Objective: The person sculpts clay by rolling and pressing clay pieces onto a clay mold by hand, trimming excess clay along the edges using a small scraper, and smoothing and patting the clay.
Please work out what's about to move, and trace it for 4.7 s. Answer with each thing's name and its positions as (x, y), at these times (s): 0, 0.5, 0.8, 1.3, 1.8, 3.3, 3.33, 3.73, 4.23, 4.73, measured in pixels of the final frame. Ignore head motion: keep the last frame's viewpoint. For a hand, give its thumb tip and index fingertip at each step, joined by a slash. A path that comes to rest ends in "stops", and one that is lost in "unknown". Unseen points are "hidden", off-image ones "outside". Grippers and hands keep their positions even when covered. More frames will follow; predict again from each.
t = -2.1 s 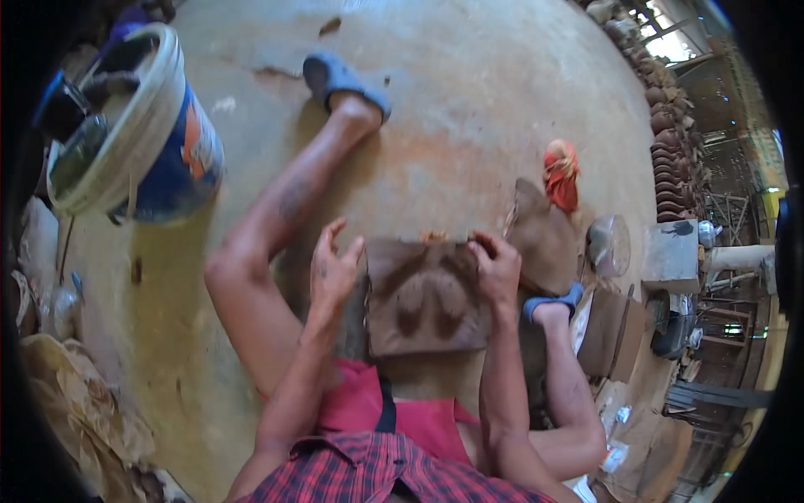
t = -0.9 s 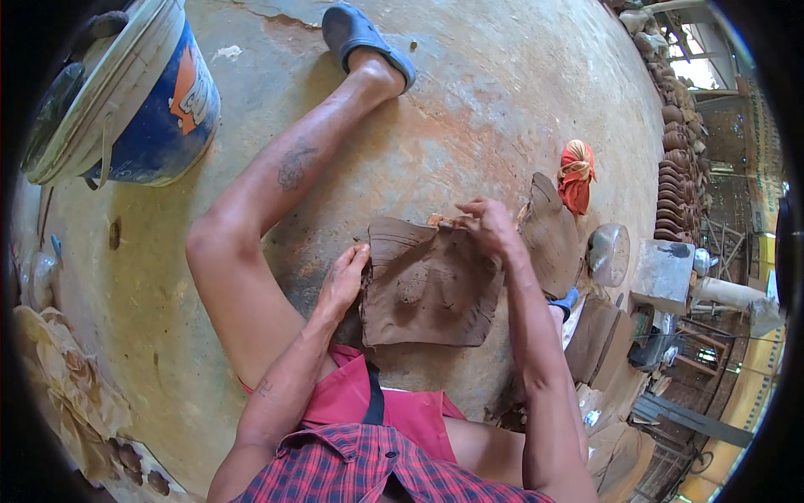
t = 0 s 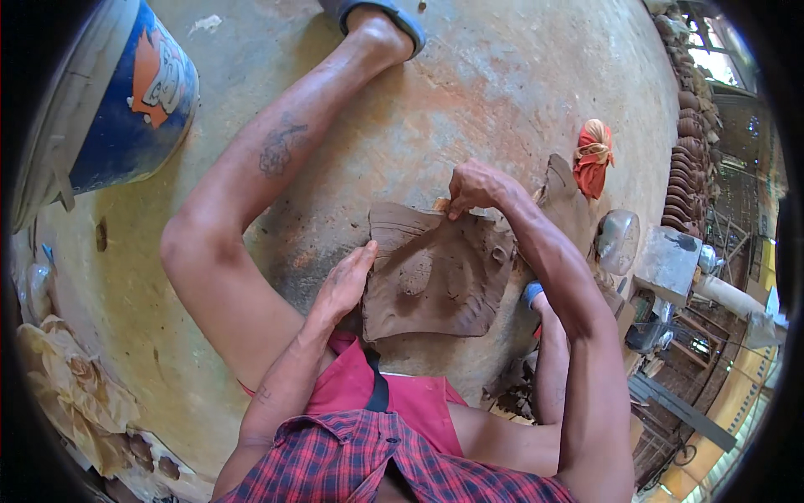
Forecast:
right hand: (454, 217)/(459, 205) (452, 222)/(459, 205) (456, 216)/(462, 206) (468, 215)/(468, 188) (448, 236)/(455, 200) (449, 230)/(457, 199) (448, 229)/(456, 197) (441, 238)/(455, 204) (435, 242)/(453, 209) (440, 237)/(453, 179)

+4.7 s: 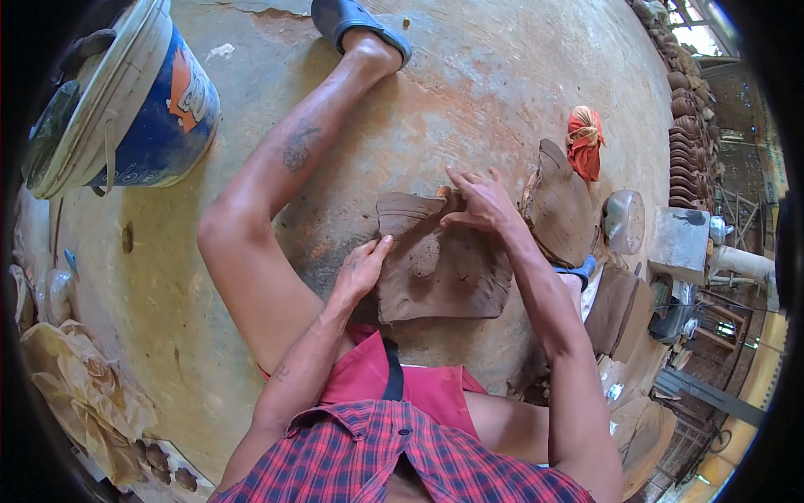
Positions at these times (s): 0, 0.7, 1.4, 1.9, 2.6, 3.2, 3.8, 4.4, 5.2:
left hand: (386, 239)/(382, 248) (383, 243)/(378, 254) (384, 239)/(379, 249) (393, 216)/(383, 218) (398, 217)/(384, 198) (378, 233)/(374, 223) (363, 216)/(385, 213) (355, 217)/(390, 220) (361, 205)/(382, 202)
right hand: (445, 224)/(450, 169) (445, 219)/(448, 193) (456, 231)/(482, 184) (506, 239)/(487, 215) (493, 324)/(476, 280) (455, 341)/(473, 294) (419, 241)/(443, 221) (382, 295)/(402, 255) (520, 251)/(529, 239)

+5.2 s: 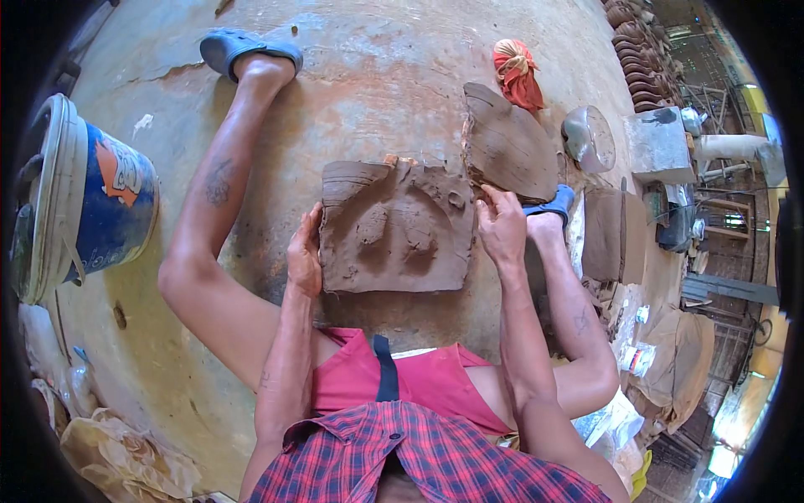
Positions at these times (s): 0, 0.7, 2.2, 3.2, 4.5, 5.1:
small red scraper: hidden hidden (579, 248) (520, 199) (391, 216) (408, 234)
left hand: (302, 213)/(326, 202) (313, 210)/(328, 198) (300, 212)/(306, 202) (363, 247)/(347, 177) (376, 250)/(361, 182) (370, 246)/(388, 227)
right hand: (477, 204)/(484, 188) (445, 176)/(446, 166) (524, 232)/(539, 221) (523, 210)/(524, 195) (406, 222)/(391, 207) (420, 238)/(416, 231)

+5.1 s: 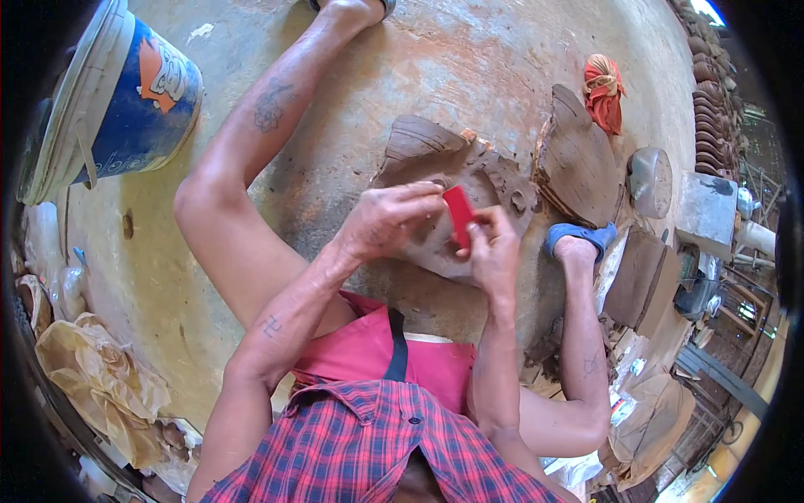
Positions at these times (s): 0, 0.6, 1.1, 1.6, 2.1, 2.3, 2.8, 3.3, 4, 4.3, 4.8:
small red scraper: (460, 215) (483, 195) (482, 218) (531, 232) (529, 261) stops
small piece of clay: hidden hidden hidden (462, 217) (349, 156) (354, 155) (342, 177) (420, 195) hidden hidden hidden
left hand: (421, 217)/(447, 203) (472, 254)/(452, 238) (470, 245)/(447, 228) (473, 223)/(473, 201) (349, 148)/(349, 144) (354, 146)/(352, 142) (330, 139)/(341, 126) (417, 163)/(425, 145) (448, 157)/(475, 155) (480, 167)/(511, 153) (470, 197)/(502, 94)
right hand: (473, 225)/(471, 216) (501, 201)/(491, 182) (499, 221)/(485, 204) (536, 244)/(538, 234) (457, 222)/(472, 176) (448, 223)/(465, 178) (435, 244)/(459, 201) (409, 227)/(429, 178) (490, 233)/(518, 161) (539, 223)/(539, 141) (516, 196)/(545, 126)

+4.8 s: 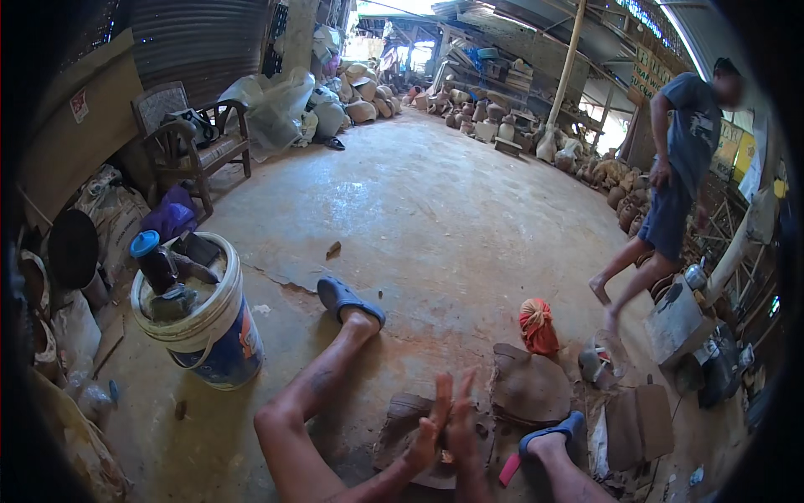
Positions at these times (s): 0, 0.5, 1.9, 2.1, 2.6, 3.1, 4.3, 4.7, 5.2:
small piece of clay: hidden hidden (412, 420) (404, 426) (421, 447) (406, 463) (399, 455) (398, 453) (397, 444)
left hand: (417, 413)/(434, 371) (408, 406)/(438, 382) (379, 399)/(420, 381) (377, 404)/(416, 389) (404, 432)/(405, 423) (395, 469)/(390, 463) (391, 449)/(392, 442) (390, 445)/(395, 436) (388, 438)/(399, 429)
right hand: (444, 412)/(462, 378) (435, 416)/(460, 376) (418, 403)/(454, 379) (427, 408)/(458, 387) (429, 458)/(431, 448) (421, 466)/(420, 461) (411, 466)/(421, 423) (409, 461)/(425, 422) (407, 451)/(425, 414)

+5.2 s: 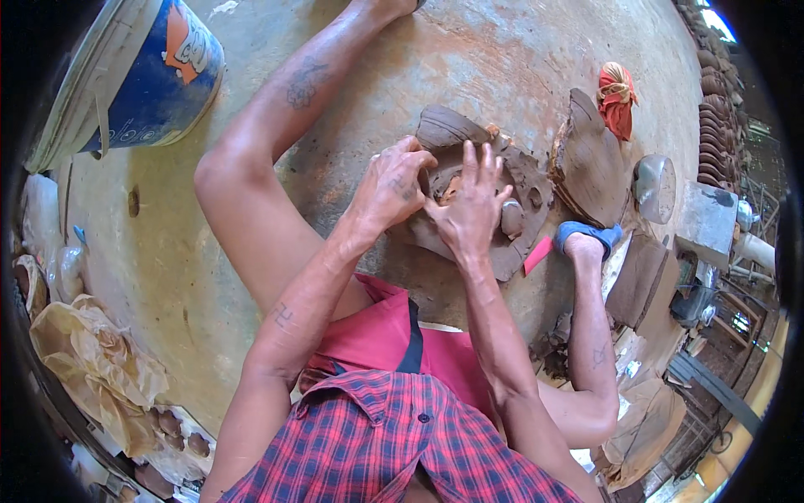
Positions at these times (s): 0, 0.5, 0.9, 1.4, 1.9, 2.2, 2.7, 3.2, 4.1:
small piece of clay: (423, 185) (427, 183) (429, 181) (433, 179) (438, 173) (440, 171) (443, 169) (452, 166) (461, 164)
left hand: (412, 175)/(431, 161) (427, 235)/(406, 170) (436, 242)/(402, 185) (435, 233)/(406, 173) (429, 224)/(411, 163) (429, 217)/(422, 156) (435, 206)/(426, 147) (441, 201)/(436, 144) (446, 185)/(458, 136)
right hand: (433, 195)/(473, 145) (433, 175)/(437, 147) (433, 164)/(442, 155) (435, 158)/(445, 152) (445, 157)/(456, 152) (450, 154)/(461, 150) (459, 157)/(472, 152) (469, 162)/(475, 153) (475, 172)/(471, 160)

